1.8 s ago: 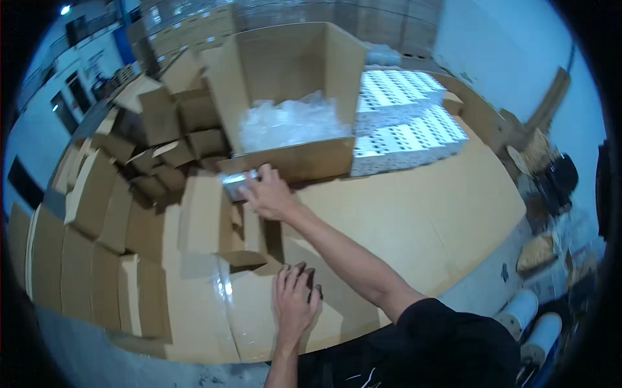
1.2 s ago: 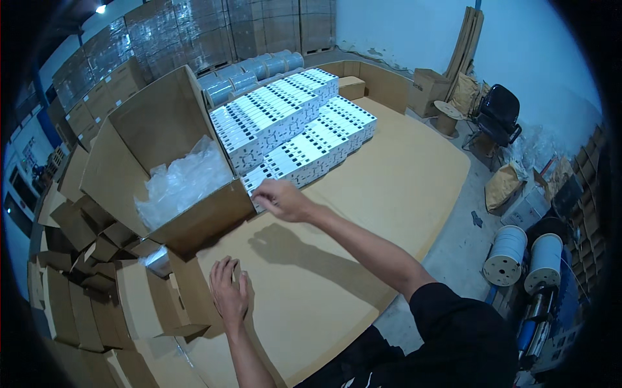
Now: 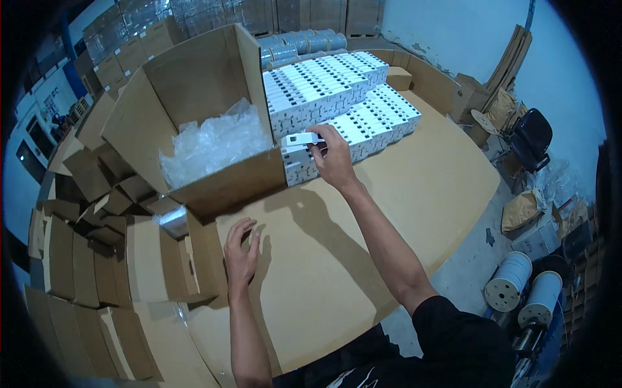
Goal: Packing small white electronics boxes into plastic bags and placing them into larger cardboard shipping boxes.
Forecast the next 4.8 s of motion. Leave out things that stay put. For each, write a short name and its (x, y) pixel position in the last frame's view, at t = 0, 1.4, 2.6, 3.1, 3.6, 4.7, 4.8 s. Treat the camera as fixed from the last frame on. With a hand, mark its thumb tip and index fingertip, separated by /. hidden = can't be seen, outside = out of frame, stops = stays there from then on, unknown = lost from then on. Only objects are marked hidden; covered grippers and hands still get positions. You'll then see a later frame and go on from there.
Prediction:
small white electronics box: (300, 144) (251, 217) (250, 222) stops
clear plastic bag: hidden hidden hidden (205, 118) (203, 106) (264, 258) (263, 260)
left hand: (256, 235)/(253, 222) (242, 233)/(235, 221) (209, 115)/(199, 114) (203, 120)/(195, 117) (210, 122)/(201, 114) (245, 250)/(245, 243) (246, 250)/(245, 244)
right hand: (313, 146)/(309, 132) (273, 221)/(276, 207) (291, 222)/(284, 211) (292, 223)/(283, 213) (293, 220)/(289, 212) (274, 245)/(276, 244) (273, 248)/(274, 246)

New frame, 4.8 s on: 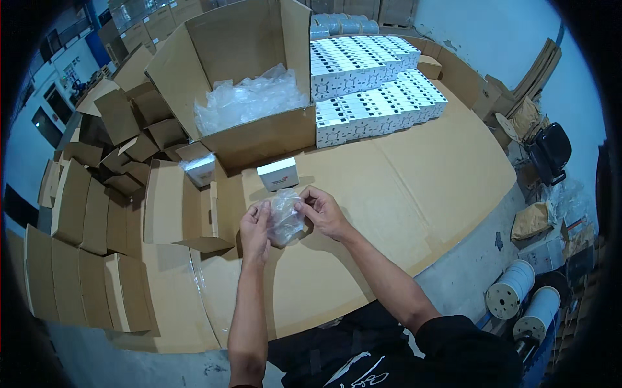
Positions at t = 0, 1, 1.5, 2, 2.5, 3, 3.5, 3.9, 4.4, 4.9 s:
left hand: (269, 205)/(269, 200) (274, 207)/(263, 202) (260, 200)/(252, 200) (274, 203)/(281, 210) (270, 204)/(277, 213) (282, 209)/(278, 207) (299, 219)/(283, 206) (296, 217)/(283, 208) (301, 223)/(282, 207) (301, 226)/(283, 207)
right hand: (297, 204)/(298, 202) (310, 192)/(306, 197) (309, 198)/(312, 208) (305, 187)/(308, 199) (308, 187)/(307, 200) (305, 193)/(302, 198) (305, 188)/(303, 175) (294, 204)/(295, 197) (293, 207)/(292, 202) (286, 213)/(284, 204)

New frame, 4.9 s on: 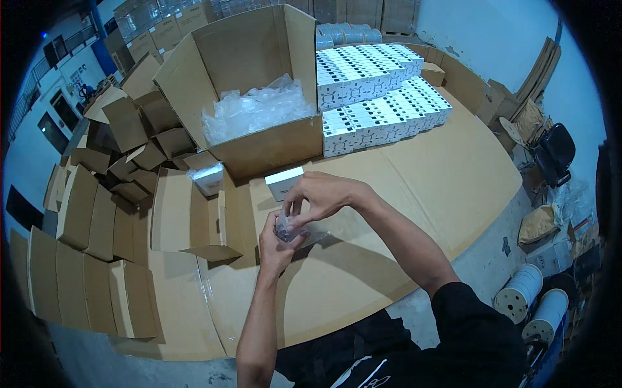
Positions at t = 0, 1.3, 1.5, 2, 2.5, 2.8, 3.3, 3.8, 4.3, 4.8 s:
small white electronics box: (284, 183) (284, 183) (286, 182) (290, 150) (287, 157) (287, 160) (288, 177) (286, 183) (288, 191) (286, 188)
clear plastic bag: (294, 229) (288, 207) (286, 207) (288, 211) (288, 211) (282, 209) (285, 212) (286, 210) (292, 215) (290, 206)
left hand: (308, 235)/(290, 217) (300, 230)/(276, 208) (298, 230)/(274, 209) (298, 232)/(277, 212) (298, 232)/(277, 211) (292, 230)/(269, 213) (292, 230)/(268, 214) (293, 232)/(271, 216) (286, 218)/(280, 211) (277, 196)/(277, 191)
right hand: (293, 222)/(290, 213) (306, 178)/(297, 162) (300, 184)/(292, 171) (309, 160)/(316, 151) (307, 165)/(313, 156) (308, 167)/(314, 158) (306, 174)/(313, 164) (302, 177)/(308, 167) (297, 179)/(302, 171) (293, 185)/(291, 180)

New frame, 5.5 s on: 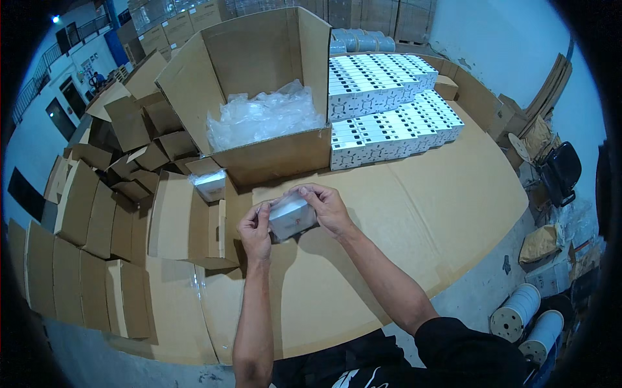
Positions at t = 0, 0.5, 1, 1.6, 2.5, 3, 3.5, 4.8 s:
small white electronics box: (292, 218) (286, 216) (292, 215) (295, 213) (289, 214) (242, 179) (205, 169) (207, 190)
clear plastic bag: (291, 214) (285, 210) (291, 211) (294, 209) (289, 214) (243, 179) (206, 169) (205, 188)
left hand: (264, 205)/(272, 203) (279, 209)/(277, 202) (271, 201)/(267, 209) (274, 202)/(260, 193) (290, 219)/(282, 205) (301, 292)/(283, 270) (298, 299)/(284, 279) (296, 299)/(282, 280)
right hand: (300, 190)/(290, 192) (296, 206)/(291, 201) (301, 195)/(302, 186) (300, 211)/(294, 199) (305, 212)/(300, 201) (267, 180)/(263, 167) (228, 165)/(226, 155) (222, 184)/(212, 180)

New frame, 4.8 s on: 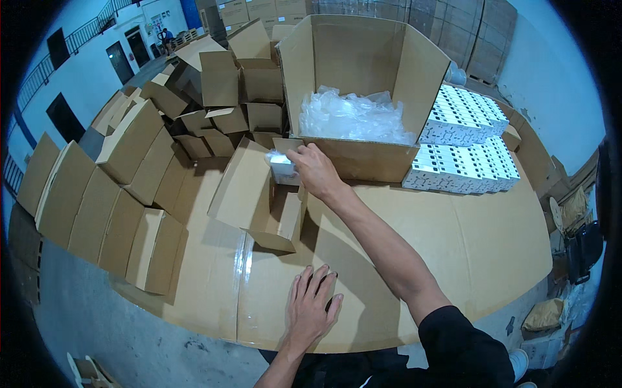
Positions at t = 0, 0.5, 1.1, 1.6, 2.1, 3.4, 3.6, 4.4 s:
small white electronics box: (285, 169) (294, 168) stops
clear plastic bag: (283, 166) (293, 166) (298, 164) stops
small white electronics box: hidden hidden hidden (490, 130) (484, 141) (371, 191) (372, 198) (376, 197)
left hand: (339, 297)/(332, 276) (338, 286)/(336, 264) (372, 220)/(373, 205) (370, 220)/(372, 205) (370, 221)/(373, 205) (352, 203)/(346, 185) (350, 209)/(347, 190) (342, 202)/(334, 184)
right hand: (300, 167)/(291, 161) (312, 180)/(304, 160) (465, 159)/(462, 154) (483, 138)/(485, 122) (486, 148)/(484, 137) (378, 208)/(380, 202) (379, 211)/(387, 199) (387, 217)/(385, 193)

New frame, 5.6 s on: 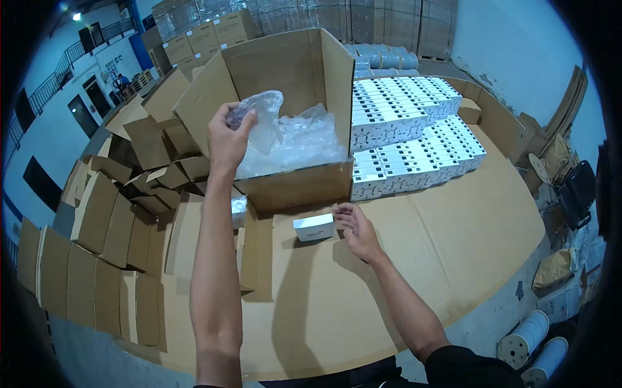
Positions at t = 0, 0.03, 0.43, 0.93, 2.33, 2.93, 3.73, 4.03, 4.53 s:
clear plastic bag: (259, 116) (261, 119) (311, 234) (307, 263) (318, 261) (315, 256) (317, 263) stops
left hand: (253, 112)/(246, 111) (256, 114)/(248, 112) (303, 230)/(286, 215) (290, 247)/(271, 236) (294, 259)/(296, 260) (317, 265)/(303, 247) (320, 268)/(309, 254) (316, 267)/(303, 255) (319, 271)/(306, 258)
right hand: (346, 230)/(339, 210) (349, 229)/(343, 209) (323, 253)/(332, 233) (331, 259)/(338, 267) (332, 255)/(332, 248) (327, 247)/(327, 249) (325, 249)/(325, 243) (317, 256)/(317, 251) (312, 251)/(314, 245)

